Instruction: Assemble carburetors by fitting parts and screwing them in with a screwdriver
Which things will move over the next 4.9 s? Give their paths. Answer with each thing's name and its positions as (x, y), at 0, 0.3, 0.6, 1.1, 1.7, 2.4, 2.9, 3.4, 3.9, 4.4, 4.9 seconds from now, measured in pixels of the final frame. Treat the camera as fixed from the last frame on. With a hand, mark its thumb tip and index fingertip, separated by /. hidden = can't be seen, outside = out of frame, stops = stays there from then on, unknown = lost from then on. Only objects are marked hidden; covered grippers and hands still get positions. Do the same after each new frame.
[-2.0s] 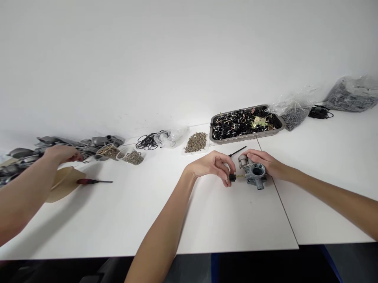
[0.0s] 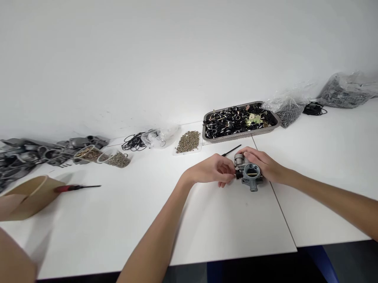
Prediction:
red-handled screwdriver: (226, 154) (226, 154) (226, 154) (226, 154) (226, 154) (219, 158) (160, 128) (165, 143) (166, 144) (165, 143) (159, 144)
left hand: (232, 180)/(232, 179) (234, 182)/(233, 178) (238, 174)/(231, 183) (238, 180)/(231, 179) (241, 177)/(233, 181) (218, 165)/(216, 160) (155, 128)/(156, 130) (156, 130)/(159, 139) (157, 131)/(160, 141) (154, 131)/(157, 139) (150, 132)/(153, 140)
right hand: (244, 153)/(237, 159) (243, 153)/(238, 158) (243, 153)/(237, 159) (244, 153)/(237, 158) (244, 153)/(237, 158) (244, 153)/(237, 159) (244, 153)/(238, 159) (243, 154)/(238, 159) (243, 154)/(237, 159) (242, 154)/(237, 157) (254, 113)/(253, 114)

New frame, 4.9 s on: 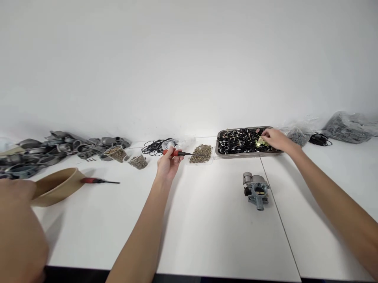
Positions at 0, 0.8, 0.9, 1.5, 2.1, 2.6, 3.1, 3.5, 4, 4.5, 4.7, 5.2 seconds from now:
red-handled screwdriver: (180, 153) (179, 152) (179, 152) (179, 152) (182, 153) (181, 153) (185, 152) (208, 156) (210, 157) (211, 157) (212, 155) (232, 119)
round brass plate: hidden hidden hidden (257, 135) (259, 183) (259, 189) stops
left hand: (173, 142)/(175, 149) (171, 145)/(174, 148) (171, 145)/(174, 148) (171, 145)/(174, 148) (173, 146)/(177, 149) (174, 145)/(177, 149) (176, 144)/(177, 146) (197, 145)/(201, 148) (200, 146)/(205, 150) (203, 146)/(207, 151) (206, 145)/(209, 151) (242, 109)/(238, 118)
right hand: (262, 136)/(261, 137) (267, 139)/(263, 138) (268, 139)/(263, 137) (259, 137)/(257, 135) (259, 181)/(258, 185) (258, 189)/(252, 187) (253, 186)/(247, 180) (240, 175)/(239, 170) (240, 175)/(241, 175) (241, 177)/(243, 176) (243, 176)/(245, 176) (251, 165)/(252, 163)

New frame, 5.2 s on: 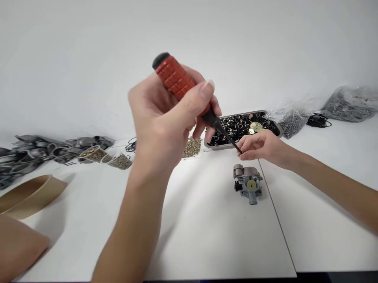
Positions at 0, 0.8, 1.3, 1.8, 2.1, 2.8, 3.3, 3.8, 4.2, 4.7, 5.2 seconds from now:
red-handled screwdriver: (195, 100) (228, 138) (236, 143) (241, 150) (247, 149) (252, 147) (251, 148) (255, 148) (254, 142) (257, 143) (252, 148)
left hand: (211, 81)/(207, 98) (245, 129)/(238, 137) (254, 138)/(248, 143) (251, 156)/(266, 142) (256, 153)/(268, 127) (258, 144)/(270, 121) (263, 140)/(271, 127) (263, 145)/(273, 128) (263, 133)/(267, 113) (265, 138)/(275, 119) (255, 142)/(278, 129)
right hand: (240, 160)/(242, 156) (256, 204)/(234, 188) (255, 204)/(233, 187) (255, 185)/(231, 174) (250, 183)/(232, 178) stops

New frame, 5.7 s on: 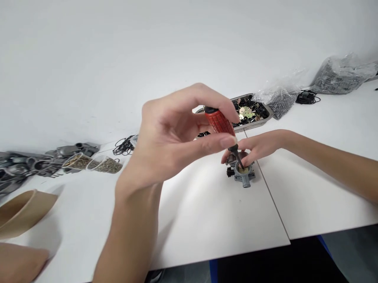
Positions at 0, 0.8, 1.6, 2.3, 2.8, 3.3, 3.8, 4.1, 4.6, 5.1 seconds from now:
grey metal carburetor: (243, 171) (231, 170) stops
red-handled screwdriver: (225, 132) (229, 129) (235, 124) (237, 128) (237, 130) (238, 129) (237, 130) (236, 125) (233, 124) (231, 123)
left hand: (234, 142)/(248, 116) (238, 131)/(236, 90) (251, 136)/(252, 93) (259, 143)/(247, 83) (259, 141)/(251, 90) (260, 141)/(251, 85) (260, 142)/(250, 96) (256, 133)/(253, 102) (254, 129)/(242, 97) (248, 129)/(247, 88)
right hand: (242, 166)/(223, 161) (232, 85)/(213, 110) unknown

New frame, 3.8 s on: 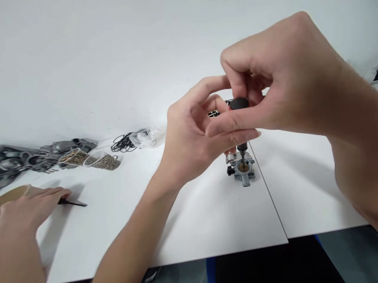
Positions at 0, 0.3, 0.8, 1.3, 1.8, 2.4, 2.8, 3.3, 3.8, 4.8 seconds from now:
grey metal carburetor: (243, 168) (243, 168) (243, 168) (243, 168) (247, 168) (247, 167) (247, 167) (248, 167) (281, 155) outside
red-handled screwdriver: (241, 130) (240, 125) (237, 123) (235, 122) (245, 128) (238, 128) (238, 130) (215, 118) (215, 154) (222, 154)
left hand: (265, 141)/(257, 97) (262, 133)/(259, 103) (258, 128)/(248, 97) (252, 129)/(253, 89) (257, 129)/(270, 86) (242, 117)/(258, 87) (252, 124)/(262, 99) (211, 98)/(211, 82) (208, 152)/(199, 152) outside
right hand: (211, 115)/(248, 112) (232, 110)/(243, 111) (235, 104)/(234, 112) unknown

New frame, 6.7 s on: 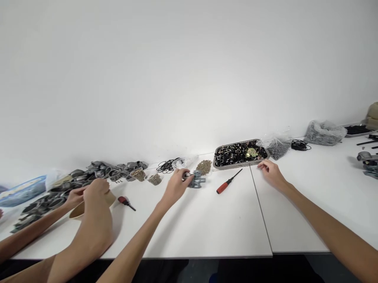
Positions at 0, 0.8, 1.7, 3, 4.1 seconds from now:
grey metal carburetor: (195, 179) (245, 198) stops
brass shaft with black lever: hidden hidden hidden (220, 168) (227, 195)
left hand: (192, 175)/(191, 173) (238, 188)/(239, 181) (230, 149)/(228, 145) (223, 166)/(220, 167) (226, 193)/(225, 195)
right hand: (264, 168)/(259, 169) (264, 168)/(258, 169) (262, 169)/(257, 170) (256, 172)/(251, 174) (239, 178)/(236, 186)

